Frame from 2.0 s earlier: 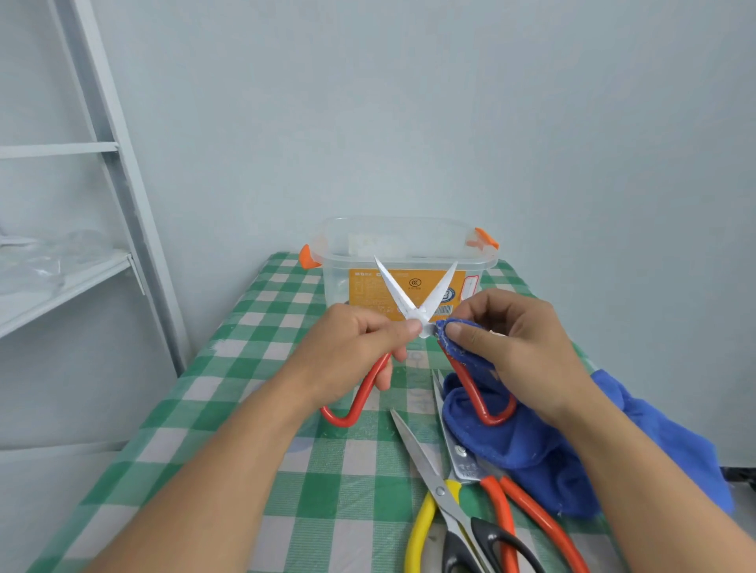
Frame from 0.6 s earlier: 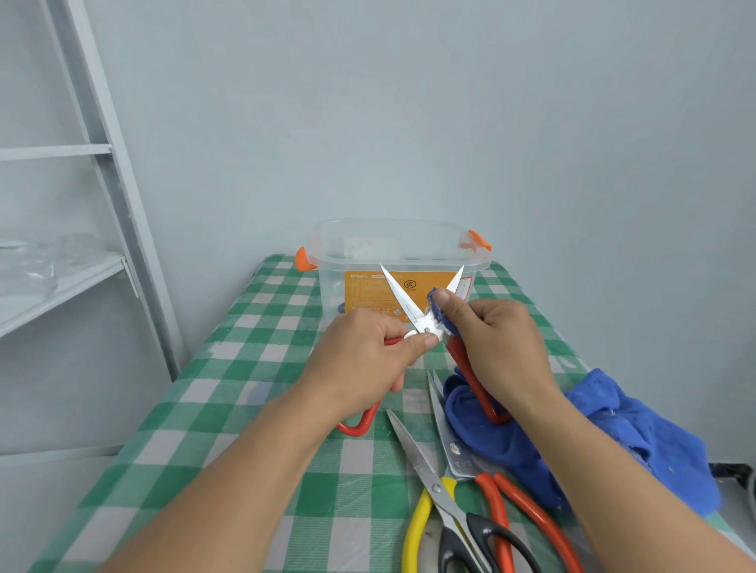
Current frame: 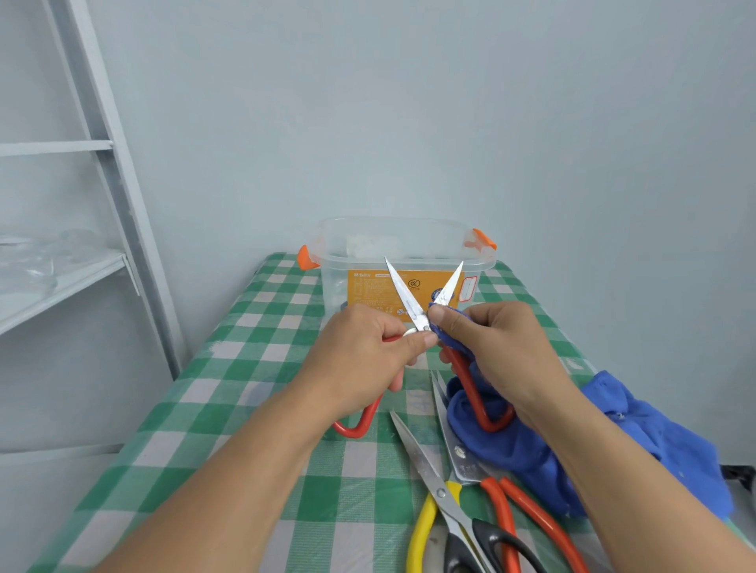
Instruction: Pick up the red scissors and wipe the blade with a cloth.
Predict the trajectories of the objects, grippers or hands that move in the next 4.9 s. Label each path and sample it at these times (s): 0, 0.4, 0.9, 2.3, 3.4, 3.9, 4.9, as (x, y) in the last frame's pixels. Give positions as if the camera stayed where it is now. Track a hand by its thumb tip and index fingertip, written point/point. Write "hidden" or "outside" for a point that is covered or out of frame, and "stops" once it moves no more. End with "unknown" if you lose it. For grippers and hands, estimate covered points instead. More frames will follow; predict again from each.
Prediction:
red-handled scissors: (425, 327) (424, 331) (429, 335) (436, 341) (445, 345) (443, 348) (423, 349)
left hand: (432, 326)/(408, 369) (432, 333)/(408, 377) (436, 337)/(410, 379) (442, 342)/(411, 384) (451, 348)/(417, 387) (452, 351)/(423, 389) (438, 355)/(387, 392)
right hand: (434, 304)/(452, 348) (436, 312)/(454, 354) (431, 311)/(456, 350) (439, 313)/(451, 307) (470, 278)/(458, 321) (525, 263)/(496, 311) (433, 340)/(448, 346)

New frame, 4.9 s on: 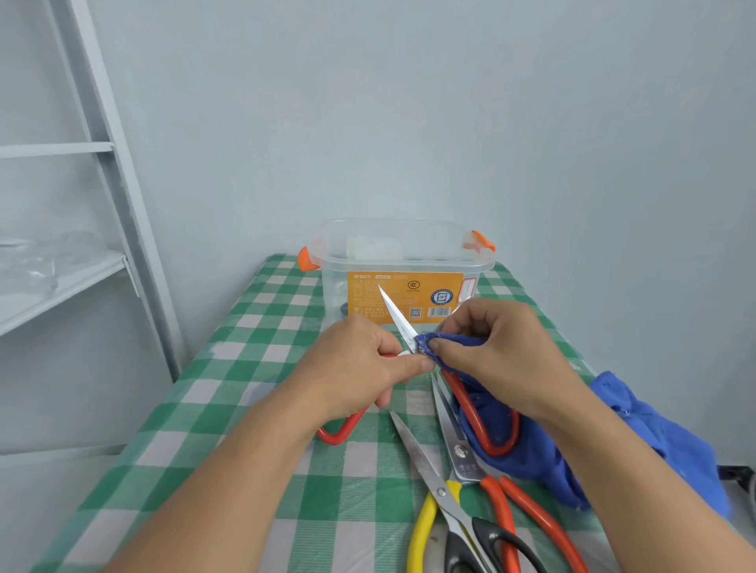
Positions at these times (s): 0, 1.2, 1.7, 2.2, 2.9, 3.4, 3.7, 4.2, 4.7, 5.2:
red-handled scissors: (421, 348) (420, 344) (422, 348) (415, 330) (441, 285) (403, 304) (376, 293) (421, 313) (415, 313) (420, 321)
blue cloth: (567, 439) (592, 430) (569, 440) (575, 439) (588, 435) (597, 430) (562, 431) (584, 428) (592, 422) (590, 423)
left hand: (435, 355)/(385, 391) (434, 348)/(394, 384) (434, 351)/(391, 389) (407, 329)/(399, 360) (400, 298)/(416, 285) (397, 302)/(402, 305) (380, 294)/(384, 302) (426, 317)/(434, 318) (420, 320)/(431, 321) (424, 332)/(435, 323)
right hand: (431, 340)/(445, 346) (431, 319)/(438, 328) (479, 295)/(479, 303) (447, 345)/(455, 352) (463, 307)/(471, 319) (432, 333)/(437, 341) (499, 298)/(506, 308) (446, 308)/(461, 307) (419, 313)/(448, 314) (440, 299)/(456, 318)

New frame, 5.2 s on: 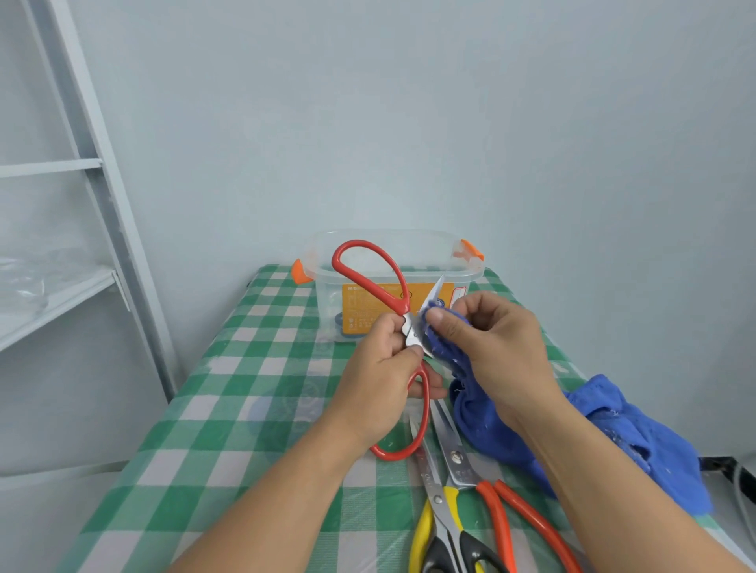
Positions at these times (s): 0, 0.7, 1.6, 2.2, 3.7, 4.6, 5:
left hand: (416, 344)/(427, 334) (418, 356)/(432, 345) (418, 354)/(425, 347) (413, 348)/(424, 338) (410, 354)/(424, 345) stops
right hand: (431, 312)/(447, 329) (410, 332)/(431, 321) (466, 288)/(471, 316) (432, 324)/(448, 319) (443, 322)/(453, 315) (430, 329)/(438, 332) (427, 345)/(425, 340)

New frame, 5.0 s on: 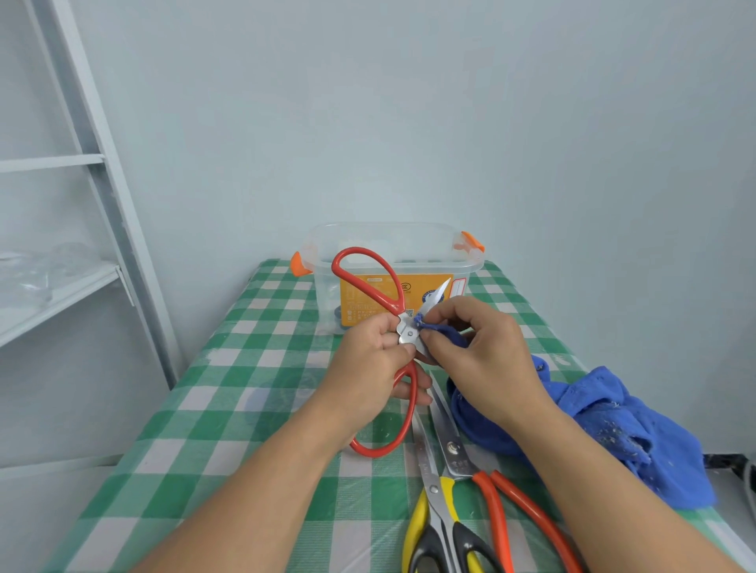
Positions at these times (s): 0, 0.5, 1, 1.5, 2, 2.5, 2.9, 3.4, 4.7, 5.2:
right hand: (425, 333)/(423, 328) (415, 337)/(417, 343) (437, 328)/(441, 338) (436, 323)/(429, 326) (422, 336)/(419, 336) (438, 320)/(438, 321) (441, 338)/(432, 341) (423, 322)/(444, 314) (456, 290)/(464, 319) (458, 297)/(454, 323)

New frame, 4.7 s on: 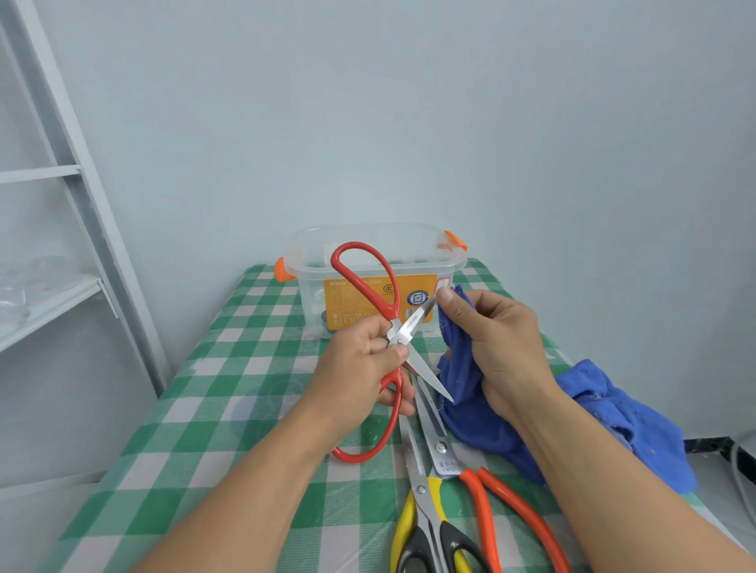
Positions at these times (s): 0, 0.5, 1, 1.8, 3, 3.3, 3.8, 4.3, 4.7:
red-handled scissors: (399, 337) (392, 331) (394, 332) (405, 338) (400, 335) (399, 336) (401, 339) (371, 316) (351, 301)
blue cloth: (558, 416) (557, 414) (556, 414) (558, 412) (562, 411) (562, 413) (554, 414) (542, 413) (537, 417)
left hand: (401, 348)/(406, 340) (395, 342)/(402, 337) (397, 341)/(399, 333) (405, 351)/(407, 345) (400, 346)/(406, 341) (401, 348)/(405, 339) (402, 352)/(406, 346) (375, 337)/(386, 311) (363, 321)/(363, 289)
right hand: (437, 290)/(445, 318) (440, 297)/(436, 323) (425, 310)/(439, 302) (428, 299)/(434, 299) (424, 304)/(429, 312) (411, 308)/(441, 306) (478, 280)/(483, 293) (474, 299)/(464, 295) (450, 340)/(434, 298)

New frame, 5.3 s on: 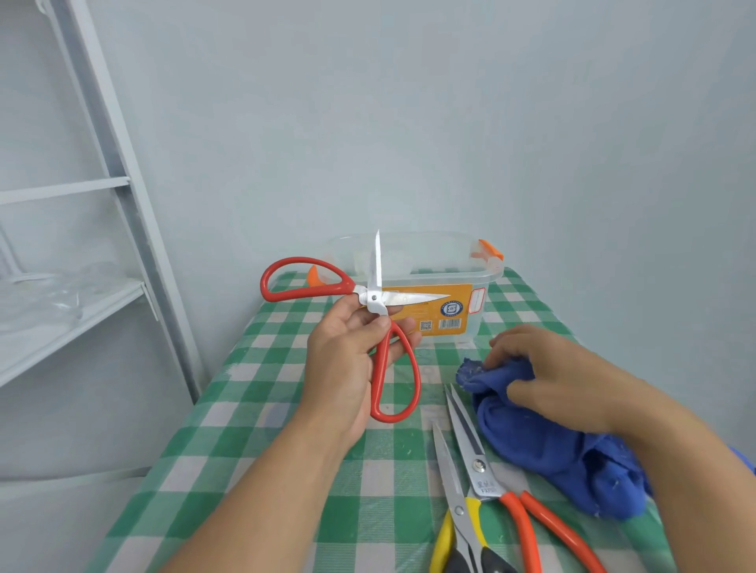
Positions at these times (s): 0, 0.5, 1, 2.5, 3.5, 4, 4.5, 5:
red-handled scissors: (374, 300) (392, 304) (419, 315) (417, 318) (420, 325) (440, 334) (447, 346) (432, 344)
blue cloth: (567, 451) (576, 445) (605, 436) (606, 439) (606, 440) (595, 440) (585, 441) (612, 440)
left hand: (388, 321)/(386, 295) (402, 326)/(402, 301) (435, 341)/(442, 324) (426, 338)/(426, 321) (425, 373)/(446, 336) (439, 377)/(454, 335) (434, 391)/(463, 346) (427, 386)/(456, 339)
right hand: (510, 376)/(487, 366) (494, 317)/(462, 311) (438, 315)/(428, 311) (441, 323)/(429, 320) (436, 336)/(416, 330) (481, 300)/(476, 288) (503, 293)/(480, 290) (458, 320)/(436, 320)

